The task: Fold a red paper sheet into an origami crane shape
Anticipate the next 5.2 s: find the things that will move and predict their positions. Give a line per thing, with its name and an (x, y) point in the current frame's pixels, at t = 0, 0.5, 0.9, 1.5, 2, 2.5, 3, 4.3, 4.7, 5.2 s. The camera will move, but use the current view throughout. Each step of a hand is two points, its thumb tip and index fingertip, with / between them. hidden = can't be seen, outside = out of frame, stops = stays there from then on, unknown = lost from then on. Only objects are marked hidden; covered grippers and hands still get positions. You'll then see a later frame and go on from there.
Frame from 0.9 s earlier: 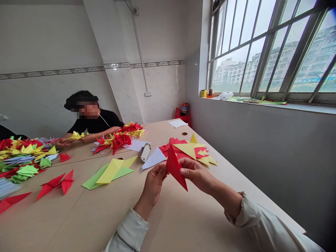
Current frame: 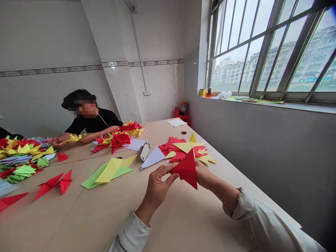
red origami paper: (187, 169) (188, 173) (172, 163) (172, 170) (171, 170) (176, 165) (173, 176) (175, 179) (180, 171) (172, 162)
left hand: (178, 174)/(179, 164) (182, 178)/(181, 168) (166, 164)/(166, 161) (171, 167)/(173, 161) (173, 168)/(171, 163) (170, 164)/(171, 165) (171, 165)/(174, 166) (169, 165)/(170, 173) (180, 174)/(180, 174) (173, 167)/(174, 171)
right hand: (179, 170)/(178, 171) (177, 173)/(176, 173) (185, 158)/(181, 153) (181, 169)/(177, 160) (178, 167)/(175, 160) (181, 161)/(181, 165) (176, 170)/(179, 176) (178, 173)/(181, 175) (182, 167)/(184, 168) (172, 171)/(172, 172)

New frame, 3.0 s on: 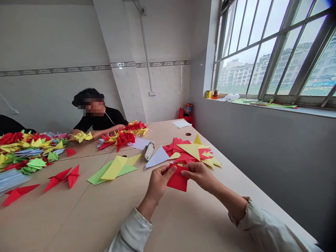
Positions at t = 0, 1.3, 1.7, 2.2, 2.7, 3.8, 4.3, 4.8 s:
red origami paper: (178, 178) (181, 180) (186, 172) (178, 163) (169, 160) (177, 162) (181, 168) (183, 166)
left hand: (177, 166)/(180, 167) (175, 166)/(175, 174) (185, 175)/(185, 176) (179, 169)/(179, 172) (173, 165)/(172, 167) (177, 168)/(178, 169) (177, 170)/(176, 177) (177, 168)/(176, 161)
right hand: (181, 172)/(184, 178) (184, 175)/(186, 176) (187, 169)/(189, 170) (178, 172)/(177, 173) (192, 156)/(197, 163) (184, 169)/(182, 158) (181, 172)/(182, 175) (181, 166)/(186, 171)

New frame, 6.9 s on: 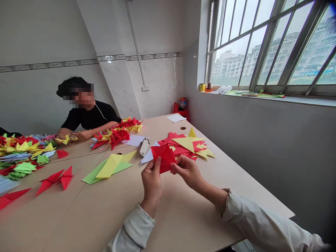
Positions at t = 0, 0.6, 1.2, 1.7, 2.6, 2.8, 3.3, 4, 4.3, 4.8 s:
red origami paper: (164, 157) (162, 158) (165, 158) (163, 159) (169, 158) (169, 158) (175, 175) (177, 180) stops
left hand: (160, 157)/(162, 156) (157, 157)/(160, 154) (161, 157)/(163, 157) (159, 156)/(161, 154) (163, 157)/(165, 153) (164, 158)/(164, 153) (173, 165)/(174, 163) (176, 171)/(182, 171) (176, 171)/(181, 170) (177, 168)/(181, 166)
right hand: (171, 164)/(176, 167) (168, 166)/(166, 168) (169, 166)/(165, 166) (171, 168)/(164, 166) (171, 164)/(167, 165) (170, 165)/(166, 165) (175, 162)/(174, 165) (178, 164)/(175, 166) (180, 156)/(179, 160) (177, 160)/(185, 168)

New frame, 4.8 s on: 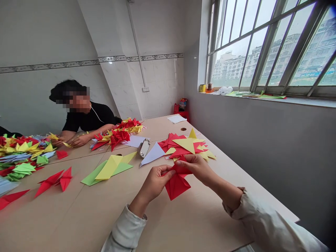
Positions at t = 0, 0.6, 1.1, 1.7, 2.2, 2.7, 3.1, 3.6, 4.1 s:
red origami paper: (177, 181) (178, 179) (177, 178) (177, 176) (178, 176) (178, 174) (178, 176) stops
right hand: (177, 162)/(186, 170) (186, 149)/(182, 152) (178, 162)/(179, 160) (176, 164)/(187, 170) (175, 165)/(179, 169) (179, 160)/(180, 166) (177, 164)/(180, 169) (177, 163)/(181, 169) (178, 160)/(182, 166)

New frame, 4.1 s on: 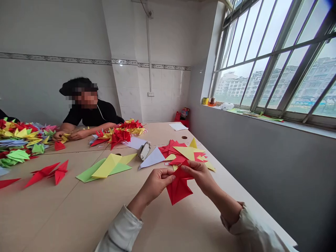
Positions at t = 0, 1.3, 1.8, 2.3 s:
red origami paper: (179, 185) hidden (170, 170) hidden
right hand: (182, 167)/(185, 173) (131, 223)/(133, 223) unknown

